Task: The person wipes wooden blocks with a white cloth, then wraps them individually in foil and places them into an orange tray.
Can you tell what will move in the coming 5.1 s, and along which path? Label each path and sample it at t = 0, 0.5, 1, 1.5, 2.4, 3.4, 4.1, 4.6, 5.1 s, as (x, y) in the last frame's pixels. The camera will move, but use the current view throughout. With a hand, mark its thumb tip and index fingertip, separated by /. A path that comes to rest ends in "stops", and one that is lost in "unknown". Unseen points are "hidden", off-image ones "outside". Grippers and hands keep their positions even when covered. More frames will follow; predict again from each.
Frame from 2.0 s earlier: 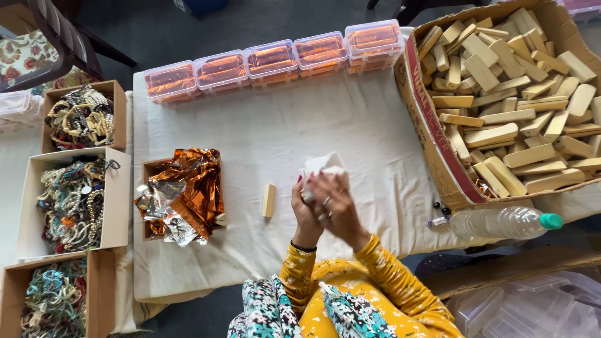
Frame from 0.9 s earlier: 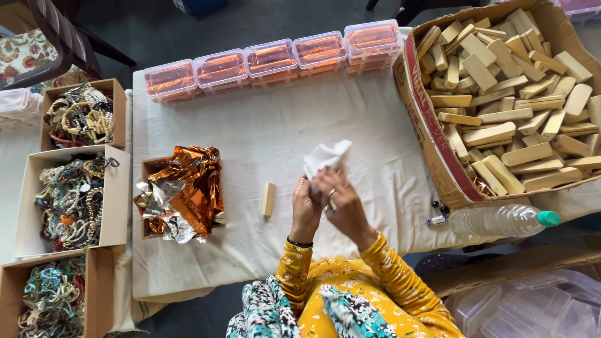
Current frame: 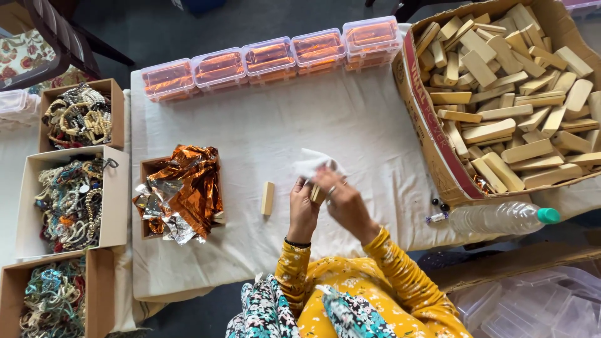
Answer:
white cloth: (316, 164) (325, 163) (343, 167) (357, 168) (366, 159) (358, 129) (364, 124) (369, 120) (358, 125)
wooden block: (317, 193) (333, 194) (342, 194) (358, 185) (346, 177) (361, 146) (369, 138) (370, 131) (376, 137)
left hand: (310, 179)/(313, 170) (328, 179)/(334, 178) (353, 195)/(349, 182) (373, 192)/(354, 179) (359, 175)/(329, 161) (370, 152)/(361, 128) (374, 142)/(366, 115) (373, 141)/(373, 119) (394, 145)/(373, 112)
right hand: (331, 190)/(314, 177) (346, 175)/(345, 163) (361, 175)/(352, 170) (371, 175)/(371, 170) (386, 175)/(391, 158) (367, 146)/(345, 135) (369, 140)/(348, 136) (381, 126)/(356, 124) (393, 131)/(360, 116)

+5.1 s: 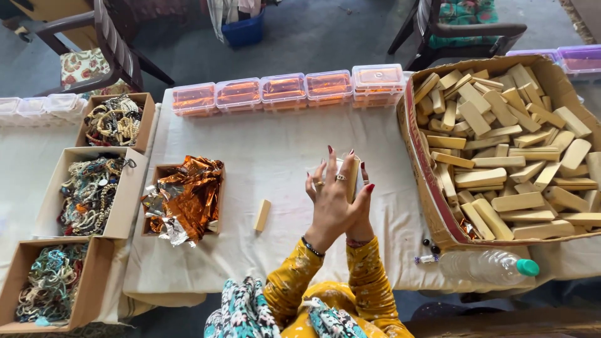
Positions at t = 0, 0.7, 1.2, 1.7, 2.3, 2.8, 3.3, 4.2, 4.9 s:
white cloth: (339, 166) (341, 159) (355, 160) (345, 165) (345, 170) (351, 173) (342, 165) hidden hidden
wooden block: (352, 179) (345, 173) (354, 180) (352, 184) (344, 183) (349, 187) (349, 178) (335, 174) (337, 176)
left hand: (368, 189)/(351, 156) (359, 178)/(346, 151) (368, 187)/(355, 160) (373, 197)/(351, 160) (353, 186)/(341, 165) (350, 185)/(348, 168) (364, 195)/(348, 163) (344, 175)/(335, 154) (334, 176)/(334, 152)
right hand: (371, 176)/(342, 159) (363, 168)/(343, 151) (374, 159)/(337, 150) (369, 162)/(342, 160) (361, 167)/(329, 165) (369, 166)/(346, 165) (363, 168)/(341, 162) (347, 163)/(325, 153) (346, 167)/(321, 159)

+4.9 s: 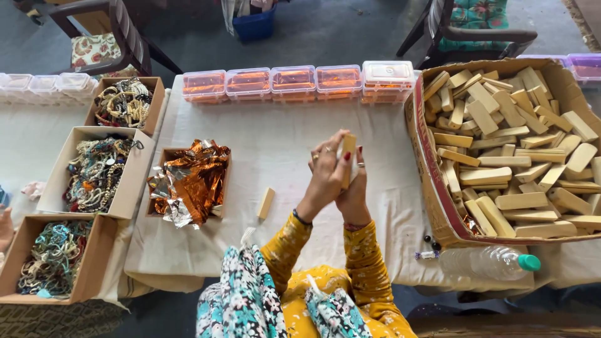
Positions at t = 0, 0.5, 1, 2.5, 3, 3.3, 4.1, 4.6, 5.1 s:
white cloth: hidden (356, 154) (352, 157) (344, 153) (322, 153) (324, 185) (333, 144) (300, 193) (317, 164)
wooden block: (347, 158) (348, 169) (344, 178) (344, 176) (316, 161) (325, 173) (329, 175) (315, 169) hidden
left hand: (345, 157)/(346, 134) (348, 171)/(351, 144) (348, 182)/(347, 149) (337, 184)/(331, 187) (328, 180)/(321, 185) (322, 178)/(313, 149) (334, 185)/(332, 171) (284, 162)/(316, 158) (316, 178)/(320, 170)
right hand: (356, 149)/(332, 140) (360, 153)/(335, 148) (356, 152)/(337, 145) (378, 152)/(361, 144) (324, 168)/(319, 169) (338, 164)/(331, 171) (339, 154)/(340, 155) (307, 206)/(302, 187) (327, 183)/(334, 161)

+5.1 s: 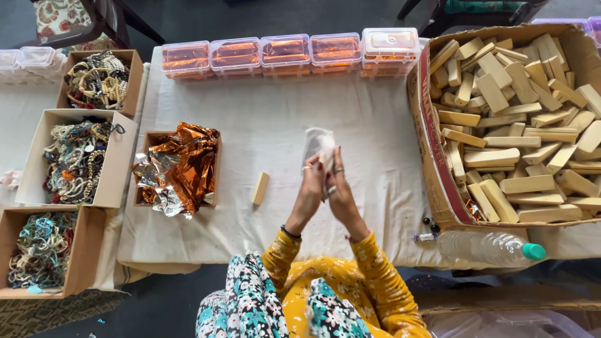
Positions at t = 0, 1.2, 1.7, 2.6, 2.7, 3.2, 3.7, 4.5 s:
white cloth: (320, 150) (391, 162) (361, 156) (317, 168) (316, 168) (327, 161) (313, 169) (311, 170)
wooden block: hidden (391, 147) (391, 163) stops
wooden block: (260, 188) (259, 149) (300, 158) (307, 167) (307, 168) (311, 173) hidden hidden
left hand: (318, 166)/(322, 155) (285, 170)/(266, 148) (307, 182)/(298, 160) (311, 188)/(305, 174) (311, 188)/(305, 174) (309, 188)/(307, 173) (306, 188)/(305, 175) (311, 190)/(301, 175)
right hand: (331, 172)/(338, 147) (393, 160)/(400, 158) (364, 167)/(364, 160) (320, 191)/(308, 177) (323, 189)/(311, 170) (332, 186)/(327, 161) (318, 196)/(306, 176) (320, 195)/(309, 178)

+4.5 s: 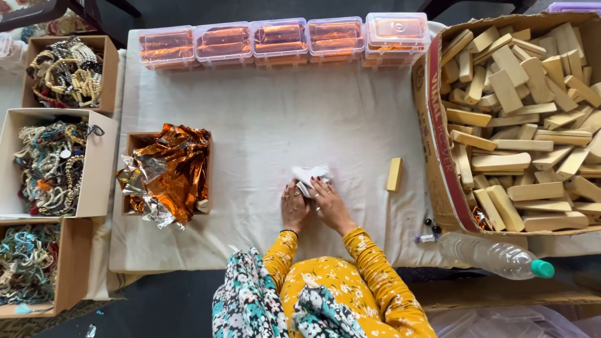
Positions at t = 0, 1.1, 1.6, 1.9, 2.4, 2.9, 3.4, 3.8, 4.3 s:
white cloth: (311, 178) (327, 174) (329, 170) (324, 174) (322, 176) (319, 178) (319, 176) (320, 176) (316, 181)
right hand: (320, 203)/(308, 187) (329, 196)/(327, 176) (334, 189)/(330, 168) (327, 195)/(325, 175) (332, 194)/(328, 178) (321, 198)/(316, 188) (320, 194)/(315, 186) (322, 192)/(317, 184) (319, 202)/(313, 192)

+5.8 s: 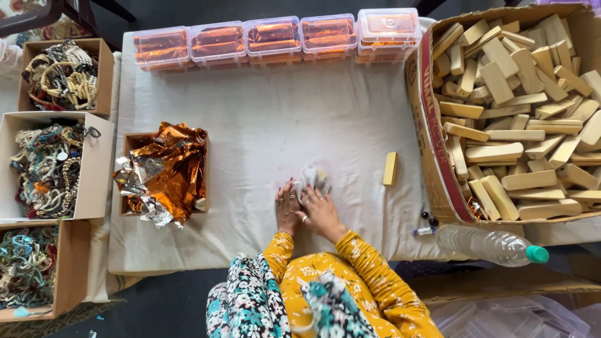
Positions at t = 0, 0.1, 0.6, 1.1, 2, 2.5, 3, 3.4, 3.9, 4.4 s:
white cloth: (314, 179) (310, 178) (314, 173) (308, 174) (329, 181) (327, 191) (325, 202) (321, 201) (319, 204) (330, 205)
wooden block: (319, 177) (319, 176) hidden hidden (323, 161) (324, 158) (323, 165) (320, 165) (317, 168) (324, 180)
left hand: (302, 199)/(293, 184) (303, 198)/(293, 183) (306, 199)/(294, 181) (303, 193)/(295, 184) (325, 169)/(331, 160) (317, 157)/(334, 151) (311, 157)/(329, 152) (315, 152)/(330, 148) (312, 160)/(314, 140) (323, 175)/(333, 169)
right hand: (298, 214)/(302, 192) (301, 207)/(305, 186) (306, 197)/(312, 173) (313, 195)/(308, 182) (338, 164)/(321, 162) (342, 170)/(322, 166) (338, 177)/(316, 182) (335, 175)/(314, 174) (334, 177)/(314, 176) (339, 181)/(321, 176)

